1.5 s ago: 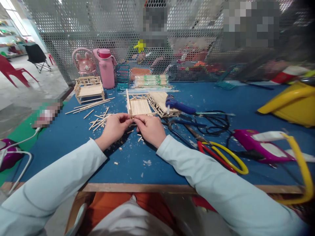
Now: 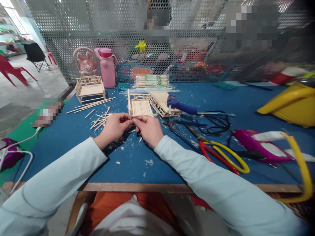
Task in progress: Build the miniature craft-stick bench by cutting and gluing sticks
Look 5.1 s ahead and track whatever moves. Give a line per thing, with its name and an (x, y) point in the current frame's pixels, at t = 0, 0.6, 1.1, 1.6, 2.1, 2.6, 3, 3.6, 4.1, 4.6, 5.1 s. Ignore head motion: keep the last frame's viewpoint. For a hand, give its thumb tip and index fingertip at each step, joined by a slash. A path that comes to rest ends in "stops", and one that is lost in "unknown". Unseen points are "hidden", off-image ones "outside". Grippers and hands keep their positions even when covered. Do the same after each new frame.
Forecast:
left hand: (134, 121)/(134, 123) (129, 123)/(125, 117) (132, 120)/(132, 121) (130, 121)/(128, 125) (131, 120)/(127, 125) (131, 121)/(128, 125) (130, 120)/(128, 124) (131, 120)/(130, 123) (131, 120)/(130, 123) (133, 128)/(131, 130) (127, 123)/(126, 124)
right hand: (133, 119)/(129, 120) (137, 119)/(134, 119) (135, 119)/(132, 118) (150, 131)/(147, 132) (144, 140)/(145, 140) (142, 129)/(142, 132) (137, 118)/(136, 119) (137, 118)/(136, 119) (147, 126)/(147, 128) (157, 127)/(154, 128) (150, 132)/(149, 133)

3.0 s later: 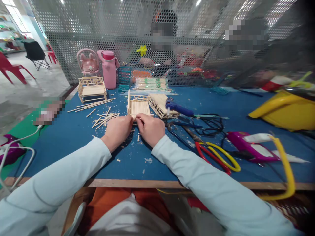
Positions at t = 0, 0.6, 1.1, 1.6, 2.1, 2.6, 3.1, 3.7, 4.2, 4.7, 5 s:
left hand: (130, 120)/(128, 124) (131, 120)/(129, 123) (131, 120)/(130, 123) (133, 127)/(130, 130) (127, 123)/(126, 124) (131, 119)/(129, 116) (135, 108)/(134, 110) unknown
right hand: (137, 119)/(135, 119) (137, 118)/(136, 119) (146, 126)/(146, 128) (155, 128)/(152, 128) (149, 132)/(147, 133) (144, 122)/(140, 121) (144, 102)/(142, 104) (136, 116)/(132, 114) (137, 117)/(132, 115) (149, 114)/(147, 103) (146, 139)/(148, 143)

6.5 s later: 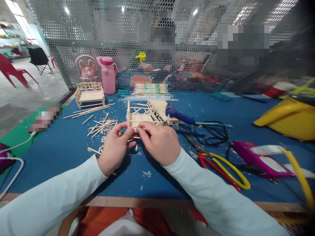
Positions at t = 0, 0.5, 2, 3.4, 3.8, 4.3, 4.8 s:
red and yellow handled scissors: (216, 163) (216, 163) (216, 163) (216, 163) (216, 163) (216, 163) (208, 159)
left hand: (139, 126)/(133, 125) (138, 127)/(133, 126) (141, 127)/(137, 125) (130, 125)/(127, 124) (133, 125)/(134, 122) (125, 118)/(127, 124) (133, 121)/(132, 132)
right hand: (139, 128)/(138, 129) (140, 128)/(139, 131) (140, 127)/(138, 128) (144, 124)/(143, 126) (141, 123)/(142, 127) (146, 121)/(146, 124) (206, 158)/(202, 151)

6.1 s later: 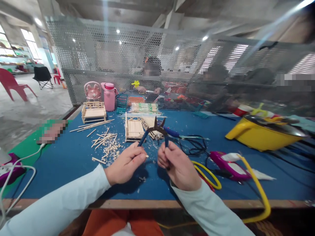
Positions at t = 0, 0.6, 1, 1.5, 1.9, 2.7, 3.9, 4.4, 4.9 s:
red and yellow handled scissors: (204, 174) (204, 174) (204, 174) (204, 174) (204, 174) (204, 174) (209, 173) (161, 152) (140, 151)
blue-handled cutting pliers: (155, 132) (155, 136) (144, 145) (143, 145) (143, 145) (145, 149) (165, 152) stops
short wooden stick piece: (147, 156) (139, 144) (135, 137) (134, 139) (135, 139) (135, 144) (136, 142) (135, 139) (133, 137)
left hand: (147, 155)/(145, 167) (132, 135)/(134, 143) (135, 138)/(136, 143) (137, 139)/(138, 144) (138, 140)/(138, 145) (136, 146)/(139, 148) (135, 142)/(135, 152) (135, 140)/(137, 143) (132, 138)/(136, 142)
right hand: (163, 149)/(163, 150) (154, 147)/(147, 136) (149, 156)/(139, 138) (148, 156)/(138, 140) (148, 156)/(138, 141) (147, 158)/(139, 151) (216, 178)/(204, 162) (157, 157)/(155, 144) (139, 160)/(132, 142)

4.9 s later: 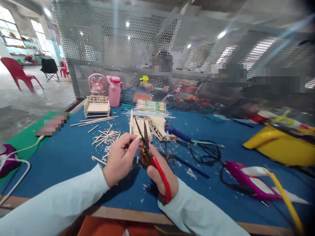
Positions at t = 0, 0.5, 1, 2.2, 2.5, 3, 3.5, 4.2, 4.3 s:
red and yellow handled scissors: (152, 159) (150, 160) (152, 162) (159, 159) (187, 185) (206, 173) (216, 176) stops
left hand: (138, 139)/(142, 143) (139, 140)/(142, 148) (140, 143)/(142, 150) (139, 139)/(140, 153) (139, 140)/(139, 154) (138, 141)/(136, 155) (150, 149)/(146, 158) (125, 135)/(127, 127) (129, 137)/(129, 130)
right hand: (146, 167)/(137, 143) (147, 173)/(135, 142) (142, 162)/(135, 151) (148, 162)/(147, 154) (185, 186)/(183, 172) (208, 173)/(201, 169) (148, 150)/(143, 148) (139, 134)/(138, 140) (138, 134)/(137, 139)

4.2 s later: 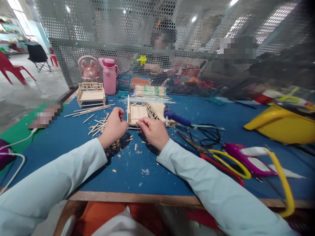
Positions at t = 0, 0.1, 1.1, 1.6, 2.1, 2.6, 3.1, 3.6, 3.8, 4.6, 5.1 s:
miniature craft-stick bench: (138, 114) (139, 113) (139, 114) (139, 113) (139, 113) (140, 112) (138, 113) (136, 115) (136, 115) (147, 127) (144, 128)
short wooden stick piece: hidden hidden hidden (134, 126) (133, 124) (133, 123) (133, 125) (142, 122) (144, 121) hidden hidden
left hand: (123, 123)/(125, 114) (127, 125)/(127, 118) (127, 131)/(129, 131) (132, 128)/(132, 129) (132, 125)/(130, 123) (134, 125)/(133, 123) (134, 125)/(131, 127) (123, 124)/(119, 113) (124, 122)/(119, 117) (137, 132)/(127, 120) (134, 131)/(137, 121)
right hand: (137, 122)/(137, 127) (136, 121)/(136, 126) (133, 130)/(132, 135) (135, 124)/(133, 127) (135, 123)/(133, 123) (136, 122)/(133, 123) (135, 124)/(132, 126) (145, 124)/(142, 127) (149, 122)/(146, 125) (154, 116)/(153, 119) (146, 125)/(144, 128)

